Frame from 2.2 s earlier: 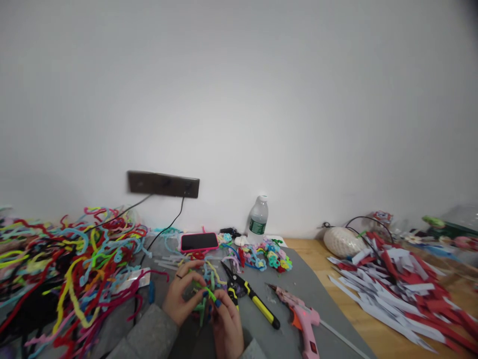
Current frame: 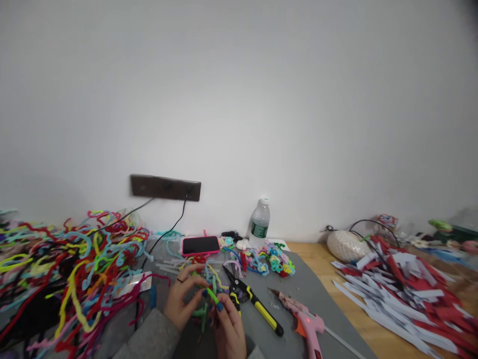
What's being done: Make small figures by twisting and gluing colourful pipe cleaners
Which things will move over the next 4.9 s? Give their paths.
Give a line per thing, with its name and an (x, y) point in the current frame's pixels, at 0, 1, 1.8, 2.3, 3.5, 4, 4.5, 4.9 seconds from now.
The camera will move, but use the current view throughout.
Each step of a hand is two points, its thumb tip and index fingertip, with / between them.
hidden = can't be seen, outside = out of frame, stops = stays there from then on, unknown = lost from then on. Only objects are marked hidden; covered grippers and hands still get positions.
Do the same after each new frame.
lime green pipe cleaner: (210, 292) (210, 291) (211, 291) (207, 290) (212, 277) (211, 276) (212, 281) (211, 282)
left hand: (201, 289)/(207, 288) (202, 290)/(207, 287) (205, 290)/(207, 297) (199, 280)/(200, 281) (201, 284)/(206, 283) (204, 286)/(206, 282) (213, 306)/(208, 300) (212, 306)/(210, 298)
right hand: (219, 305)/(215, 300) (221, 307)/(217, 303) (221, 306)/(219, 305) (214, 307)/(211, 309) (225, 302)/(222, 297) (223, 302)/(220, 297) (223, 302)/(220, 300) (221, 304)/(217, 302)

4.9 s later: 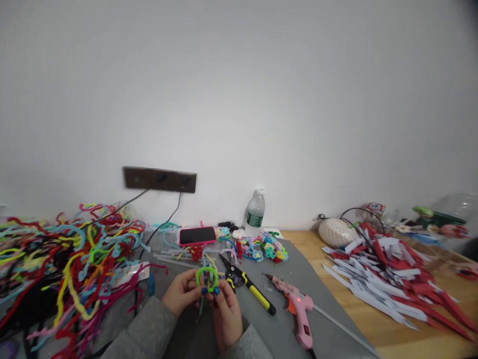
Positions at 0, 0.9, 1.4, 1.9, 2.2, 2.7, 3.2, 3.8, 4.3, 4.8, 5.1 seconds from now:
left hand: (208, 291)/(206, 284) (204, 280)/(204, 281) (198, 270)/(200, 275) (199, 272)/(198, 281) (198, 272)/(195, 282) (198, 273)/(196, 283) (203, 280)/(204, 284) (207, 294)/(207, 291) (207, 293)/(203, 291) (206, 289)/(204, 287) (198, 274)/(199, 277)
right hand: (217, 289)/(213, 288) (219, 288)/(216, 285) (218, 288)/(217, 285) (221, 287)/(219, 284) (226, 284)/(220, 283) (221, 288)/(219, 283) (220, 288)/(218, 285) (216, 291)/(213, 289) (216, 291)/(213, 290) (220, 287)/(218, 286) (223, 287)/(222, 290)

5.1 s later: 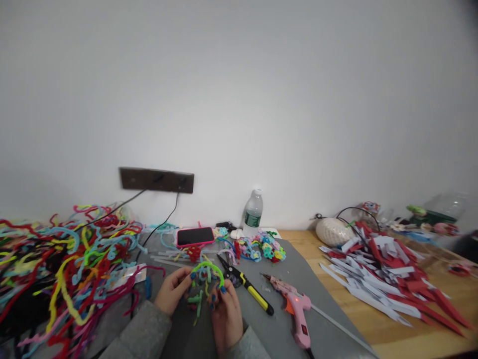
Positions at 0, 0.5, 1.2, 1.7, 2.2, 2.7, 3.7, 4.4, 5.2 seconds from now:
lime green pipe cleaner: (207, 264) (202, 277) (194, 269) (197, 276) (197, 274) (190, 295) (190, 285) (188, 286) (181, 276)
right hand: (221, 288)/(220, 291) (226, 288)/(226, 292) (219, 289)/(208, 291) (221, 296)/(214, 306) (219, 289)/(215, 301) (210, 295)/(206, 308) (208, 297)/(212, 291) (206, 298)/(209, 284) (299, 314)/(309, 336)

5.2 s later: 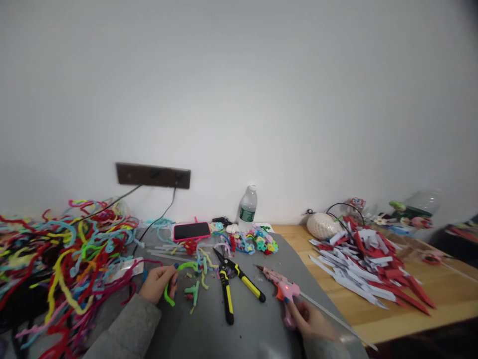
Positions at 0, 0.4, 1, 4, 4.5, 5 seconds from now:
pink hot glue gun: (285, 288) (285, 289) (297, 292) (229, 298) (228, 296) (240, 285)
right hand: (289, 301)/(297, 320) (281, 301)/(292, 312) (277, 298)/(276, 300) (222, 316)/(219, 299) (221, 316)/(218, 303) (239, 305)/(225, 296)

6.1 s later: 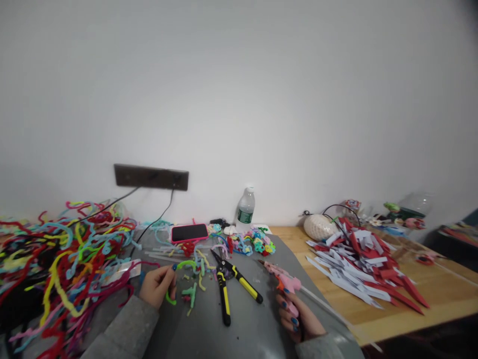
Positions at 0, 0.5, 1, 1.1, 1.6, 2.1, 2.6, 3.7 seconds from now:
lime green pipe cleaner: (179, 266) (179, 267) (180, 268) (182, 269) (188, 274) (189, 275) stops
left hand: (176, 267)/(173, 286) (177, 268)/(174, 287) (178, 269)/(174, 288) (179, 270)/(175, 290) (185, 273)/(180, 291) (185, 275)/(182, 292) (187, 276)/(183, 294) (187, 275)/(187, 288)
right hand: (285, 290)/(286, 304) (278, 299)/(285, 299) (271, 295)/(272, 300) (243, 294)/(243, 297) (209, 271)/(208, 272) (206, 280)/(206, 282) (210, 285)/(206, 284) (209, 288)/(205, 288)

